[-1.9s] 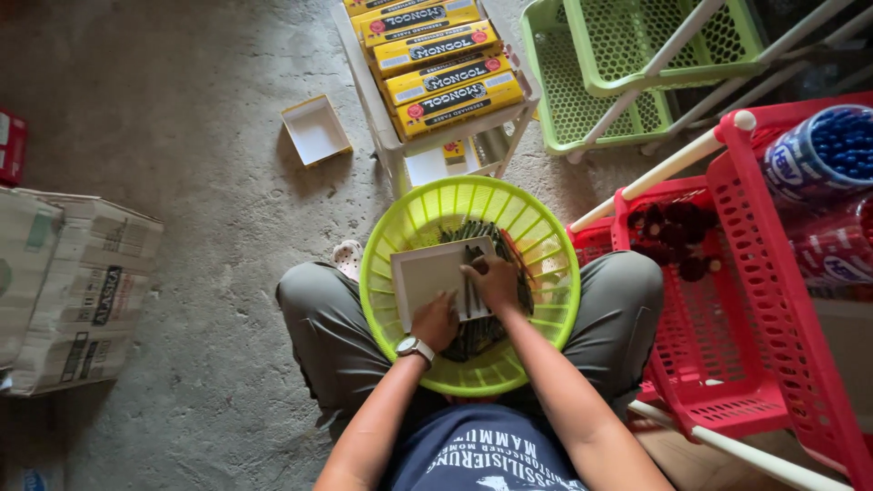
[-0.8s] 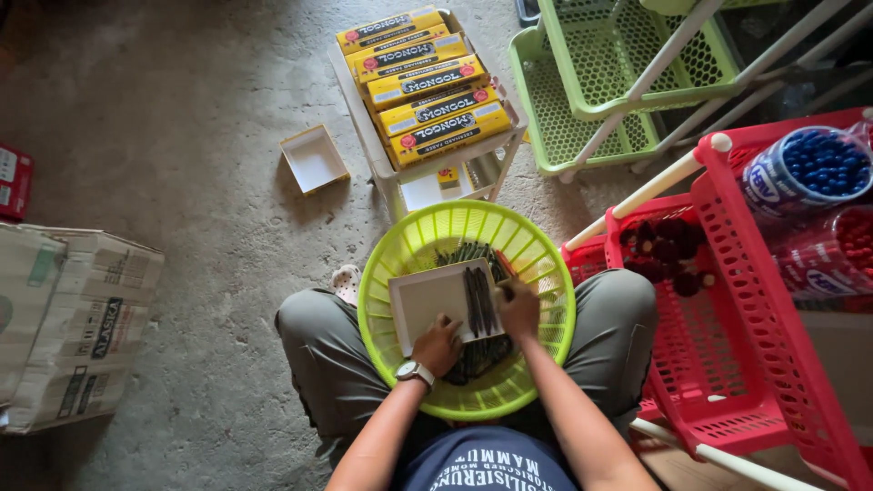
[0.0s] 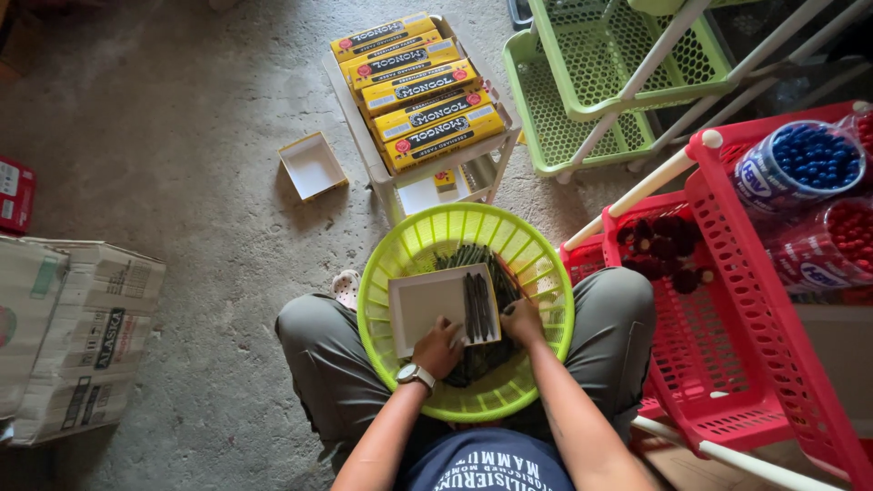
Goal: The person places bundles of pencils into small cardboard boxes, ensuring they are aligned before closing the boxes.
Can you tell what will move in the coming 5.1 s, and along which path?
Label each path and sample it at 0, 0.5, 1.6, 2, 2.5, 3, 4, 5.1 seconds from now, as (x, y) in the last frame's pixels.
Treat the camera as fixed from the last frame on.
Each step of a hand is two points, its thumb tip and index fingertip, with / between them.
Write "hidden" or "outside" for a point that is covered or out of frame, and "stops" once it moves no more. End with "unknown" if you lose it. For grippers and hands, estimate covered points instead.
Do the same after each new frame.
dark pencil: hidden (497, 303) (461, 304) (467, 313) stops
dark pencil: hidden hidden hidden hidden hidden (506, 290) (453, 305) (462, 312)
right hand: (498, 317)/(504, 313) (487, 305)/(490, 299) (465, 312)/(465, 306) (504, 289)/(506, 289) (498, 296)/(500, 299) (498, 288)/(503, 285) (457, 325)/(463, 314) (461, 313)/(466, 303)

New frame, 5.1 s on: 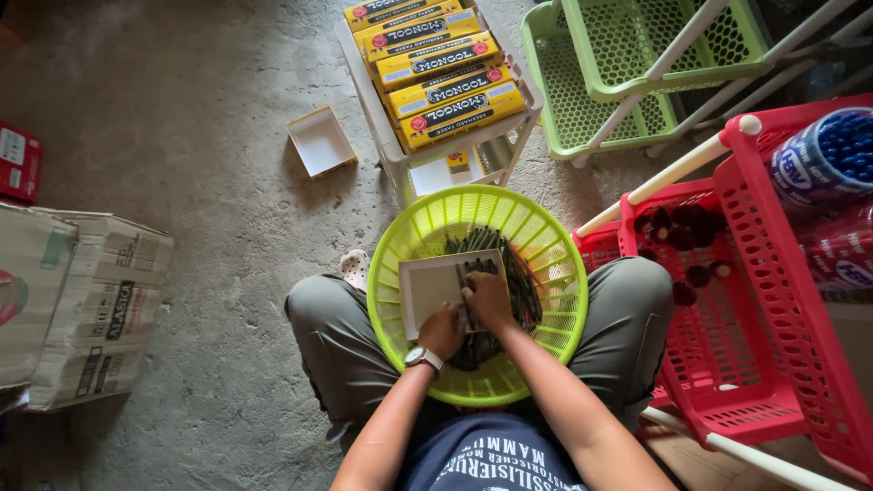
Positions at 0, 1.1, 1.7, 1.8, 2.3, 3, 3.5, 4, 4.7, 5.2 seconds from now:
dark pencil: hidden hidden (516, 276) (508, 279) (462, 294) (451, 295) (456, 285) (462, 285) stops
left hand: (463, 318)/(462, 302) (459, 318)/(462, 304) (459, 318)/(465, 301) (461, 318)/(462, 300) (459, 307)/(455, 303) (449, 305)/(443, 274) (460, 313)/(458, 291) (456, 322)/(463, 293) (459, 318)/(467, 296) (461, 314)/(466, 294)
right hand: (462, 291)/(468, 280) (511, 289)/(523, 278) (503, 272)/(506, 268) (495, 275)/(498, 270) (461, 289)/(470, 283) (465, 317)/(468, 308) (459, 310)/(459, 300) (471, 306)/(470, 298) (511, 302)/(521, 299) (514, 281)/(518, 271)

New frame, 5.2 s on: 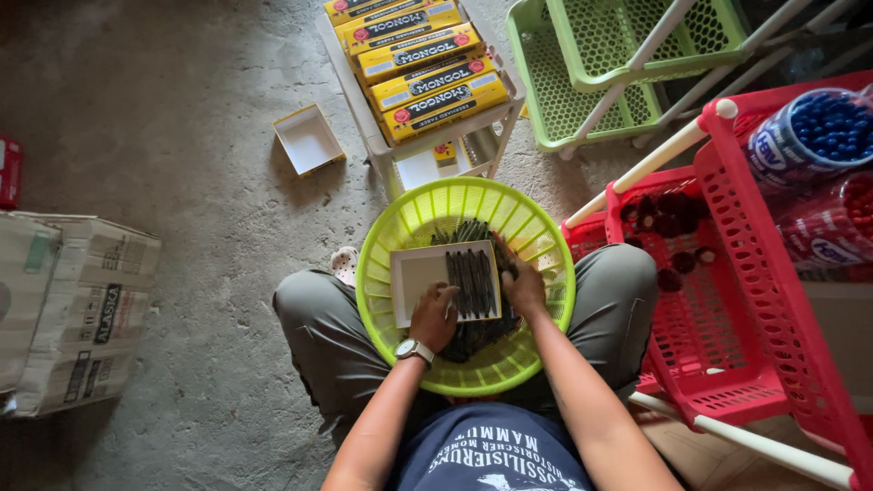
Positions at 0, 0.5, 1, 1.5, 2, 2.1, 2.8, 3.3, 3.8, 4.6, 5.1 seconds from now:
dark pencil: (506, 262) (461, 283) (446, 295) (444, 299) (448, 280) stops
dark pencil: hidden hidden hidden hidden hidden hidden hidden (517, 264) (510, 257) (444, 300) (439, 282)
left hand: (452, 309)/(456, 288) (452, 298)/(451, 286) (438, 297)/(443, 290) (437, 295)/(437, 286) (448, 308)/(443, 293) (447, 309)/(441, 284) (455, 311)/(445, 284) (460, 312)/(460, 291) (451, 293)/(438, 269) (434, 296)/(440, 282) (440, 301)/(440, 282)
right hand: (504, 275)/(508, 265) (461, 284)/(465, 274) (465, 269)/(464, 262) (461, 303)/(458, 298) (449, 300)/(452, 293) (449, 300)/(451, 293) (506, 289)/(513, 287) (508, 270)/(512, 272) (503, 242)/(502, 246) (450, 304)/(458, 301) (447, 313)/(445, 303)

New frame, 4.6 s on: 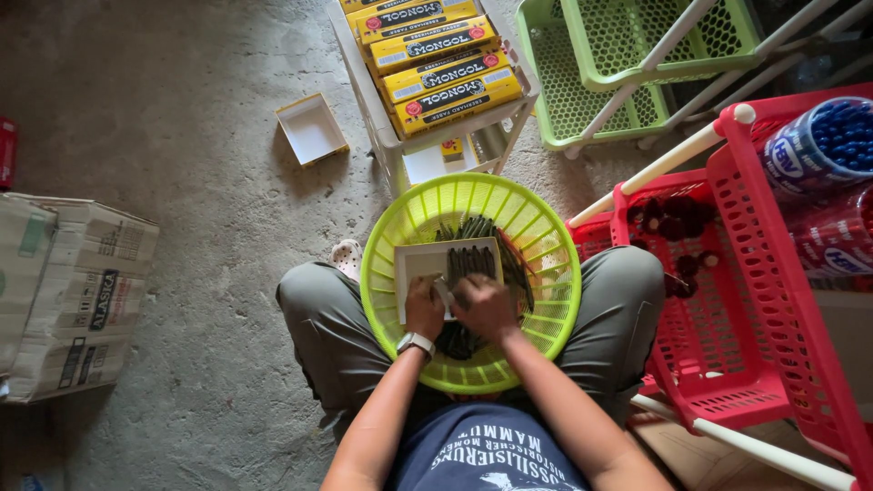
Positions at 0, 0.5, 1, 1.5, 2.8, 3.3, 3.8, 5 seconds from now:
dark pencil: (443, 292) (439, 274) stops
dark pencil: hidden hidden hidden hidden (491, 249) (490, 260) (490, 255) (439, 280)
left hand: (433, 288)/(440, 274) (439, 293)/(439, 275) (441, 299)/(445, 279) (450, 307)/(456, 291) (479, 320)/(473, 294) (478, 320)/(473, 291) (480, 321)/(477, 289) (435, 287)/(434, 276)
right hand: (450, 296)/(457, 293) (445, 305)/(444, 295) (476, 281)/(475, 275) (496, 300)/(510, 294) (513, 240)/(516, 238) (504, 253)/(507, 250) (504, 251)/(506, 247) (451, 278)/(448, 280)

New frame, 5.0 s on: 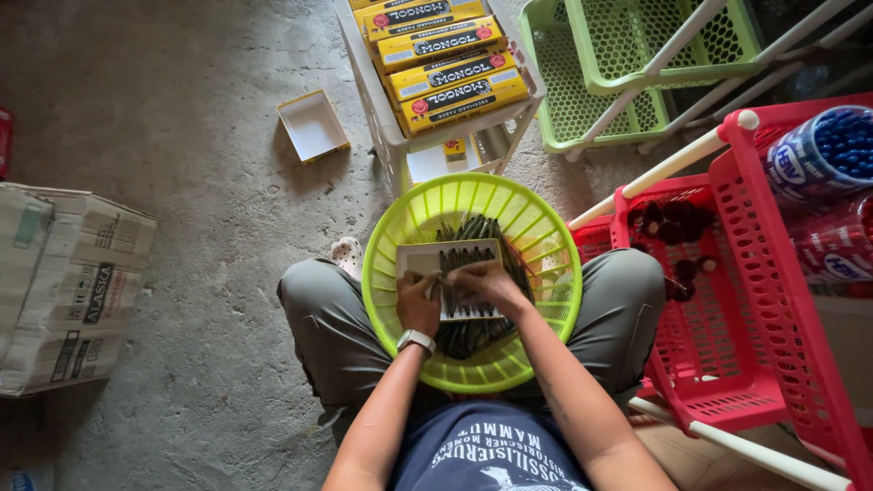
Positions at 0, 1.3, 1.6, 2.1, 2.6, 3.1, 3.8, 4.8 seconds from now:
dark pencil: hidden hidden (511, 277) (526, 265) (452, 264) (435, 278) stops
right hand: (454, 276)/(450, 279) (507, 278)/(509, 276) (502, 280)/(505, 275) (519, 258)/(521, 255) (458, 256)/(466, 255) (435, 282)/(441, 276) (439, 304)/(443, 303) (447, 310)/(454, 307)

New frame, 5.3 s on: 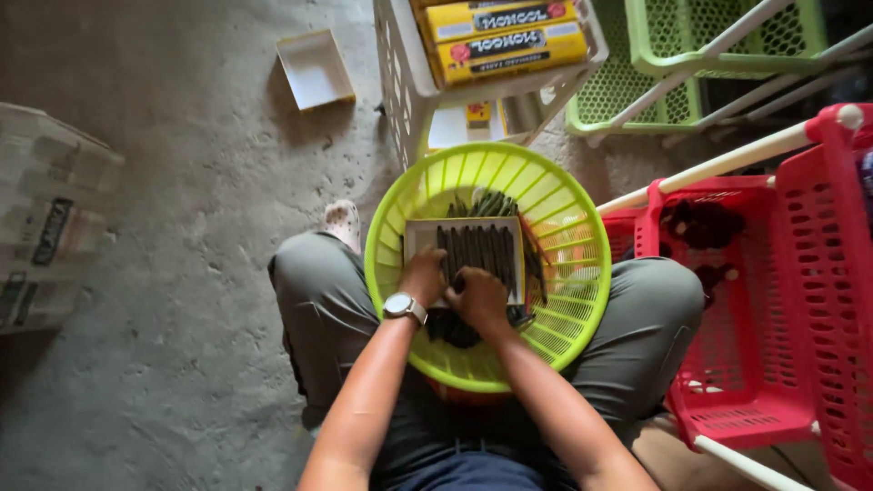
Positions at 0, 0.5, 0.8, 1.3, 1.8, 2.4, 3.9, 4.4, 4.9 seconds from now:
shallow white cardboard box with yellow sides: (464, 262) (460, 254) (462, 251) (460, 243) stops
dark pencil: (442, 252) (443, 247) (443, 247) (442, 233) (442, 233) hidden hidden hidden hidden
dark pencil: hidden hidden hidden hidden hidden (459, 228) (442, 234) stops
left hand: (437, 267)/(443, 252) (435, 262)/(445, 248) (434, 261)/(446, 247) (456, 272)/(463, 261) (456, 288)/(451, 283) (468, 251)/(463, 243) (433, 248)/(435, 238) stops
right hand: (446, 289)/(460, 286) (447, 283)/(458, 284) (475, 254)/(480, 255) (522, 314)/(519, 305) (524, 325)/(521, 313) (470, 216)/(476, 213) (445, 276)/(443, 270) (449, 268)/(440, 250) (465, 250)/(457, 238)

